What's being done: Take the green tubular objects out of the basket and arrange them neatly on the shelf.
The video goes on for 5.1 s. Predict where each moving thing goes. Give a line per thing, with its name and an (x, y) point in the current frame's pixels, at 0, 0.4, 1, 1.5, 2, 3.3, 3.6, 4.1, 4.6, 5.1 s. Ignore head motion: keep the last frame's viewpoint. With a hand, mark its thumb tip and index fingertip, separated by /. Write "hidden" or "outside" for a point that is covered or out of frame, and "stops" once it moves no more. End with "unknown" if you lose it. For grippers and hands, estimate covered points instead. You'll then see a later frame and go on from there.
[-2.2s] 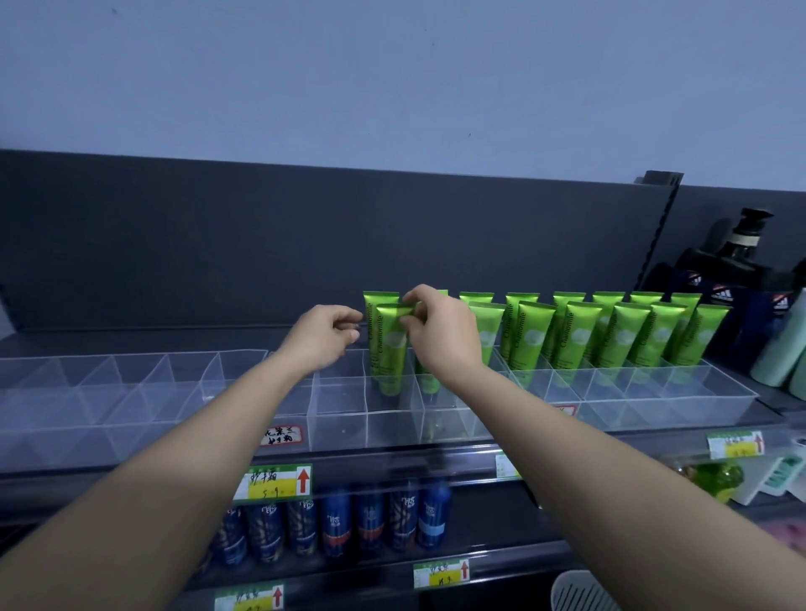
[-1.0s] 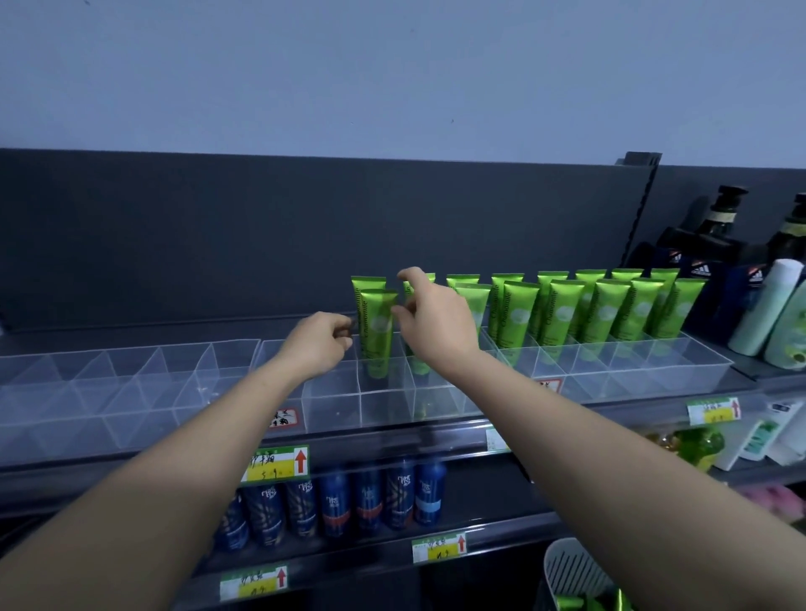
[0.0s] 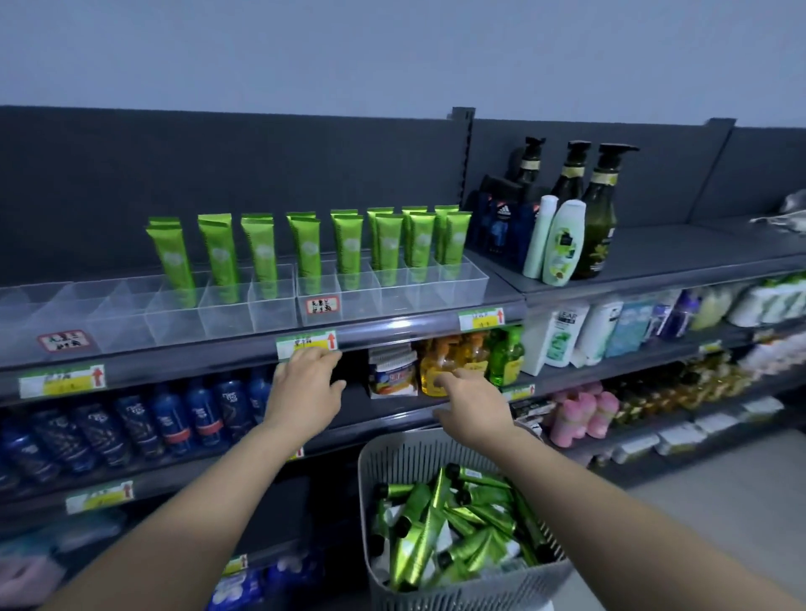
green tube with black cap: hidden hidden hidden (434, 532) (433, 521) (99, 308) (48, 238) (80, 228) (100, 249) (92, 251)
green tube with black cap: hidden hidden hidden (478, 574) (449, 531) (178, 333) (116, 281) (99, 239) (106, 246) (121, 263)
left hand: (342, 375)/(338, 346) (421, 428)/(422, 404) (455, 544)/(454, 540) (463, 564)/(456, 566) (429, 509)/(430, 503) (107, 283)/(101, 278) (62, 219)/(50, 208) (105, 220)/(101, 209) (127, 251)/(134, 243) (110, 228)/(120, 227)
right hand: (433, 405)/(435, 379) (477, 450)/(476, 424) (510, 529)/(498, 519) (498, 551)/(497, 540) (461, 504)/(453, 499) (158, 287)/(168, 290) (101, 231)/(103, 231) (84, 190)/(89, 193) (96, 205)/(97, 207) (109, 222)/(107, 222)

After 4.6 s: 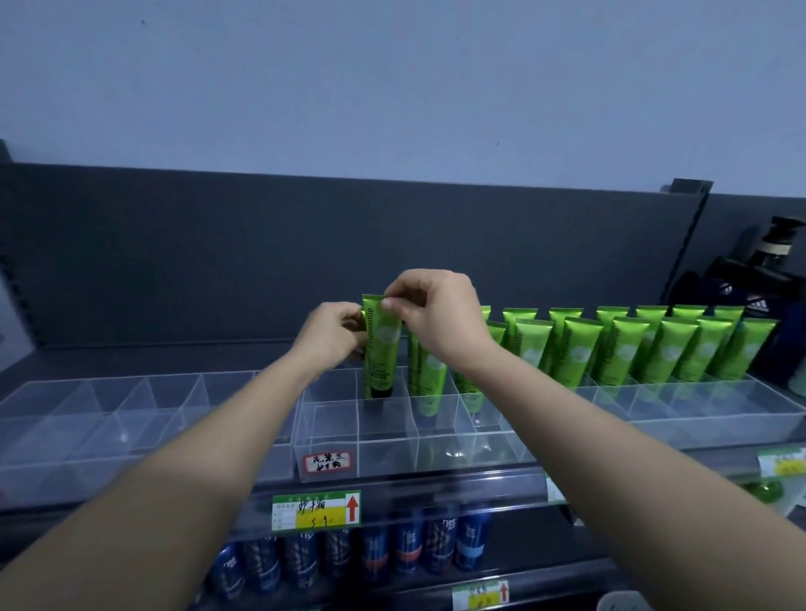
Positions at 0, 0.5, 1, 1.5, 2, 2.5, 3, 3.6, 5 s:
green tube with black cap: (366, 346) (368, 353) (363, 353) (365, 351) (367, 348) (367, 330) (367, 312) stops
green tube with black cap: (382, 346) (383, 362) (379, 369) stops
left hand: (368, 339)/(375, 330) (360, 315)/(371, 315) (358, 315)/(363, 316) (362, 311)/(365, 314) (358, 309)/(363, 303) (437, 328)/(431, 296) (621, 483)/(610, 430) outside outside
right hand: (385, 301)/(386, 303) (386, 318)/(380, 317) (381, 315)/(376, 313) (381, 320)/(378, 315) (381, 328)/(380, 305) (503, 383)/(494, 321) (690, 520)/(669, 449) outside outside

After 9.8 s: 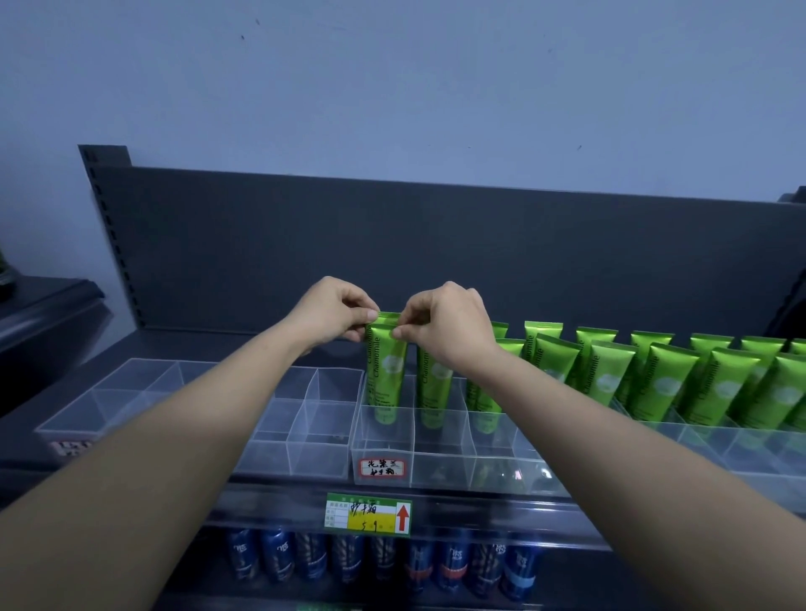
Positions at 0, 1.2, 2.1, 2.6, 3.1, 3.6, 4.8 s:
green tube with black cap: (375, 353) (379, 319) stops
green tube with black cap: (387, 374) (388, 352) stops
green tube with black cap: hidden hidden outside outside outside outside (571, 600)
left hand: (373, 315)/(377, 318) (566, 405)/(552, 349) outside outside outside outside (550, 541)/(535, 526)
right hand: (389, 324)/(398, 325) (624, 449)/(618, 374) outside outside outside outside outside

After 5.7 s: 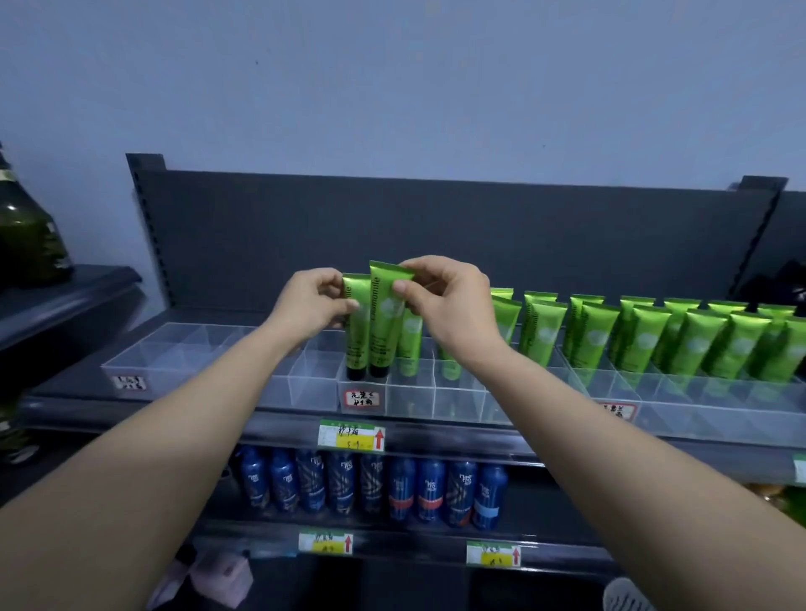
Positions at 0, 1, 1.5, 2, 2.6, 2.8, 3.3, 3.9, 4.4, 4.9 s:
green tube with black cap: (358, 325) (351, 330) (349, 333) (358, 305) stops
green tube with black cap: (384, 319) (366, 351) stops
left hand: (355, 307)/(351, 298) (350, 323)/(356, 313) (347, 324)/(357, 314) (343, 364)/(338, 333) (485, 559)/(474, 495) outside/(531, 548) outside outside outside outside
right hand: (393, 283)/(396, 270) (375, 320)/(374, 311) (377, 323)/(379, 306) (437, 388)/(437, 354) (603, 573)/(587, 505) outside/(647, 569) outside outside outside outside

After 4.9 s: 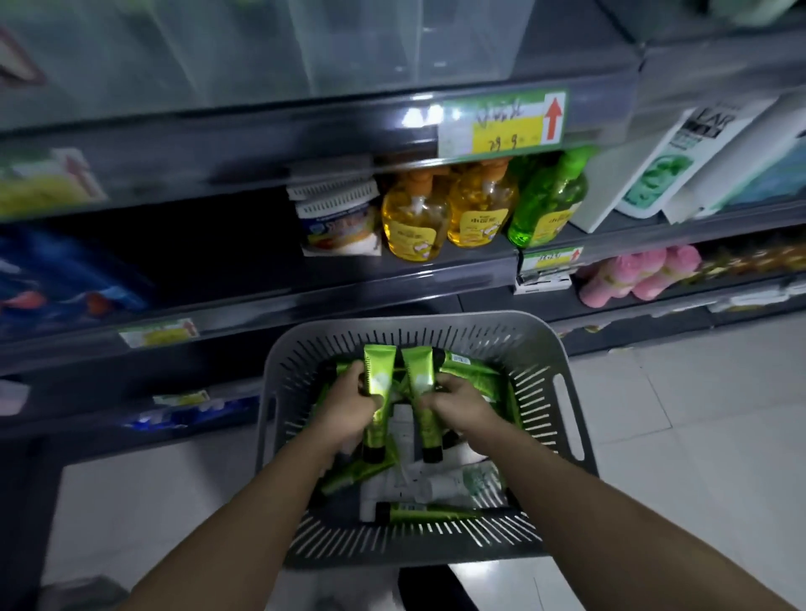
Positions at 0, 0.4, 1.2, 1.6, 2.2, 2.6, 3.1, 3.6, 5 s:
green tube with black cap: (377, 401) (276, 398) outside hidden outside outside outside outside hidden
green tube with black cap: (423, 402) (308, 409) hidden hidden hidden hidden hidden outside hidden
left hand: (382, 396)/(379, 371) (254, 396)/(256, 386) unknown
right hand: (419, 399)/(417, 391) (291, 391)/(297, 389) unknown

